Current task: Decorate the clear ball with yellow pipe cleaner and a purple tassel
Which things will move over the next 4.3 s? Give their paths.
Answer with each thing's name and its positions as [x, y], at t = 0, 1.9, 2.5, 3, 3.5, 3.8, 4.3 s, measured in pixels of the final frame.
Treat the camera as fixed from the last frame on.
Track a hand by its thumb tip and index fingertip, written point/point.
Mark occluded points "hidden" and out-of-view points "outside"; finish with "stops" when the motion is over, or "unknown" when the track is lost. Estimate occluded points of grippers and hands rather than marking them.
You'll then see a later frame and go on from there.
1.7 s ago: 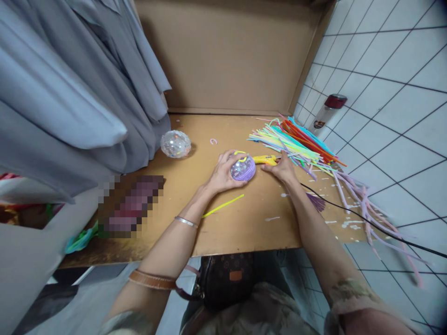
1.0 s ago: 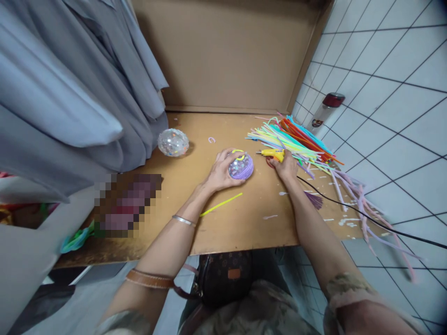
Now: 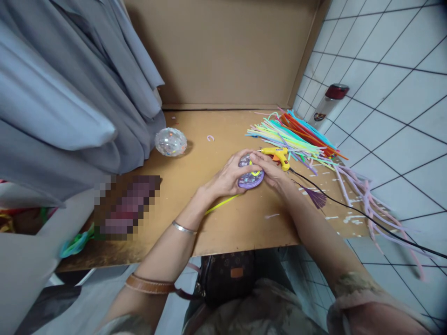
clear ball with purple and yellow pipe cleaners: [249, 172] [246, 160] [242, 158] [242, 159] [231, 158] stops
right hand: [249, 156]/[244, 154] [256, 142]/[255, 150] [253, 147]/[253, 150] [251, 148]/[254, 142] [233, 159]/[232, 148] [232, 162]/[232, 151] [233, 162]/[232, 152]

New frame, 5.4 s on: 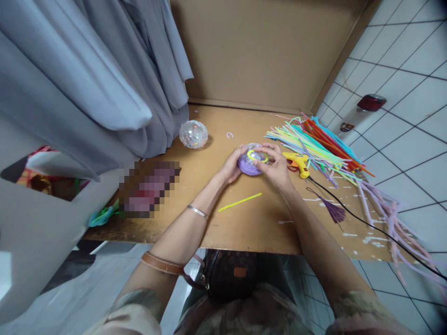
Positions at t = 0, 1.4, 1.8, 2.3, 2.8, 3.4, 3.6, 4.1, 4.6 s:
left hand: [251, 148]/[255, 148] [244, 164]/[245, 145] [243, 165]/[245, 145] [247, 165]/[246, 145] [245, 164]/[246, 145] [249, 168]/[250, 145] [247, 169]/[251, 145] [246, 167]/[246, 145] [249, 170]/[247, 148]
right hand: [253, 162]/[252, 152] [250, 167]/[259, 139] [253, 168]/[258, 142] [253, 167]/[257, 142] [246, 167]/[248, 155] [245, 167]/[267, 137] [245, 169]/[263, 140] [254, 165]/[260, 147] [249, 166]/[263, 148]

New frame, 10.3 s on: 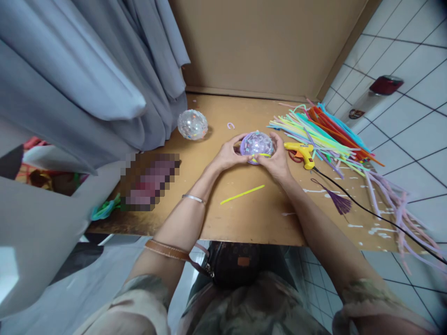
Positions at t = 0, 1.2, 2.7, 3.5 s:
left hand: [254, 160]/[251, 136] [254, 161]/[250, 138] [257, 150]/[250, 136] unknown
right hand: [252, 156]/[267, 132] [251, 157]/[265, 136] [260, 147]/[269, 132] [256, 150]/[268, 134]

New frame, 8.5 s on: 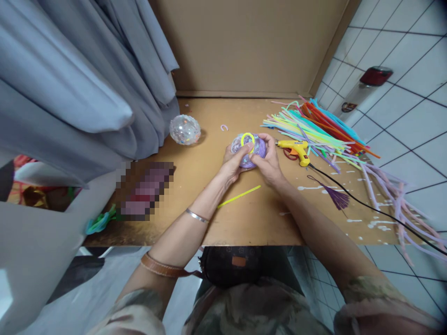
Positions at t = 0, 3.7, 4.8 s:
left hand: [255, 143]/[248, 141] [229, 135]/[234, 138] [216, 135]/[219, 149]
right hand: [249, 156]/[257, 137] [277, 138]/[271, 143] [262, 148]/[252, 146]

